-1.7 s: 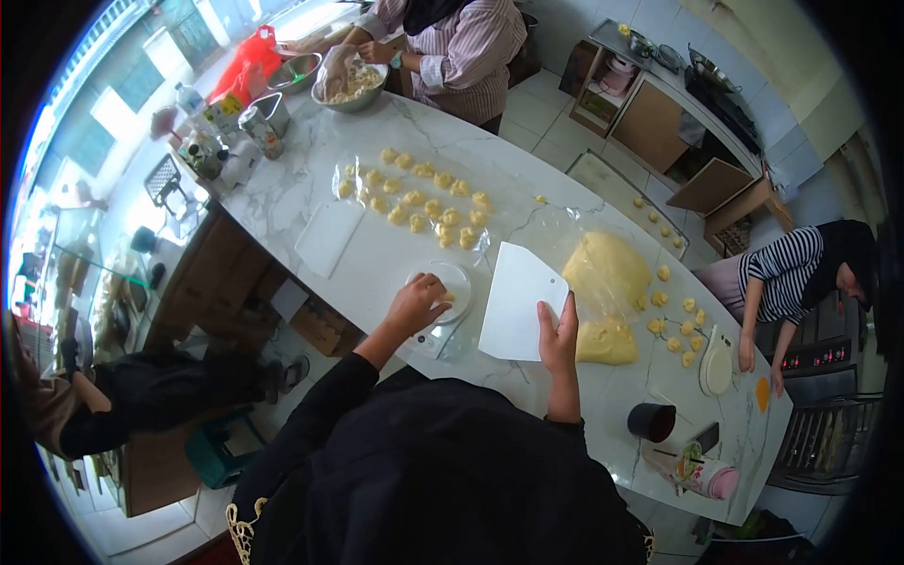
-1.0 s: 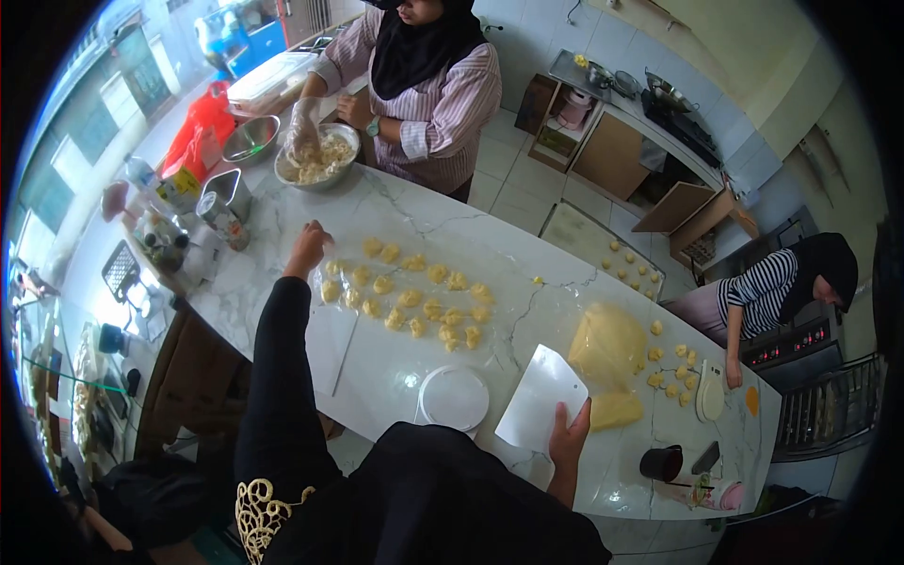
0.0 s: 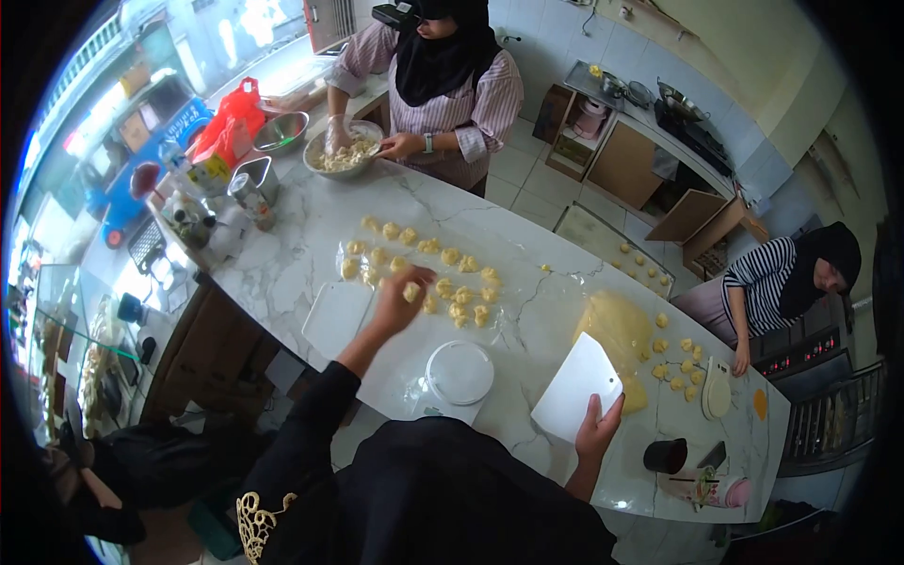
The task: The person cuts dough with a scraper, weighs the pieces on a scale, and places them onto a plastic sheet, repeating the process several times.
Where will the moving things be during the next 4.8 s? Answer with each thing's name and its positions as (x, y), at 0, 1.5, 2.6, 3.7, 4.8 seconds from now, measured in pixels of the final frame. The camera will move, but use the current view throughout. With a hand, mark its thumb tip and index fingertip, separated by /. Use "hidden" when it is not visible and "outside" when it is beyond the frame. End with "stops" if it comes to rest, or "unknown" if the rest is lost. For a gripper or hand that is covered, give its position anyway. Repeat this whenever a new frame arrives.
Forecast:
white plastic dough scraper: (576, 388) (600, 411) (617, 429) (625, 442) (601, 415)
small yellow dough ball: hidden (580, 419) (460, 370) stops
left hand: (422, 286)/(430, 274) (582, 423)/(584, 413) (468, 360)/(462, 351) (589, 410)/(588, 405) (573, 403)/(571, 398)
right hand: (596, 393)/(610, 379) (604, 422)/(610, 410) (625, 423)/(634, 408) (634, 437)/(639, 425) (605, 401)/(612, 383)

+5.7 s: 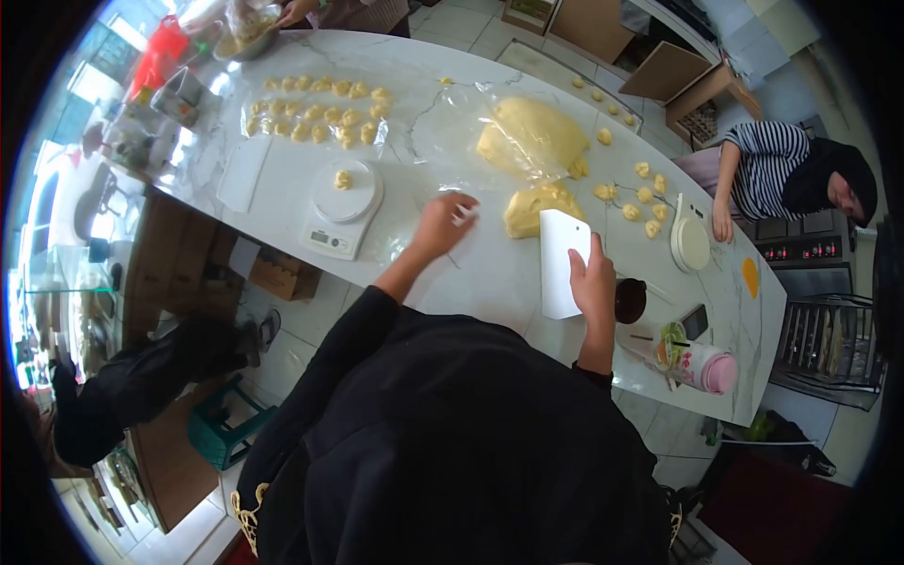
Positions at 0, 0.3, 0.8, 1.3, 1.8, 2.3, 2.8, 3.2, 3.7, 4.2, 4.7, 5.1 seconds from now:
white plastic dough scraper: (564, 263) (556, 264) (518, 244) (529, 239) (541, 246) (552, 250) (562, 262) (567, 279) (553, 269) (522, 243) (549, 269) (541, 267)
left hand: (473, 217)/(471, 195) (522, 230)/(515, 208) (497, 228)/(496, 223) (388, 180)/(383, 165) (327, 164)/(309, 152) (234, 217)/(233, 211) (287, 224)/(286, 216) (518, 253)/(505, 222) (511, 230)/(504, 224) (487, 218)/(478, 212) (326, 161)/(325, 164) (329, 148)/(298, 141)
right hand: (572, 247)/(586, 237) (565, 251)/(577, 236) (516, 230)/(527, 210) (537, 222)/(552, 201) (554, 234)/(567, 224) (568, 238)/(578, 230) (578, 252)/(587, 245) (585, 271)/(594, 263) (562, 263)/(575, 246) (525, 228)/(534, 204) (558, 260)/(572, 250) (552, 260)/(567, 256)

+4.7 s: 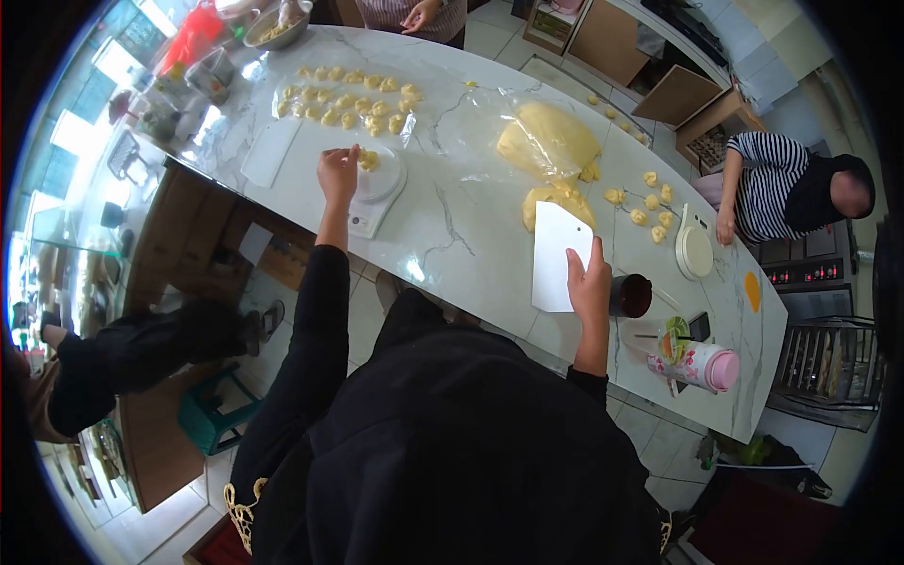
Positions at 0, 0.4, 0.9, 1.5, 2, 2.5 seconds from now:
white plastic dough scraper: (561, 256) (553, 251) (555, 248) (561, 264) (591, 285) (579, 286)
left hand: (356, 142)/(354, 146) (361, 129)/(331, 122) (441, 182)/(435, 155) (506, 255)/(507, 230) (542, 236)/(539, 210) (416, 167)/(412, 135)
right hand: (570, 247)/(583, 240) (565, 245)/(578, 243) (565, 239)/(578, 237) (573, 262)/(583, 261) (609, 285)/(621, 283) (594, 287)/(605, 286)

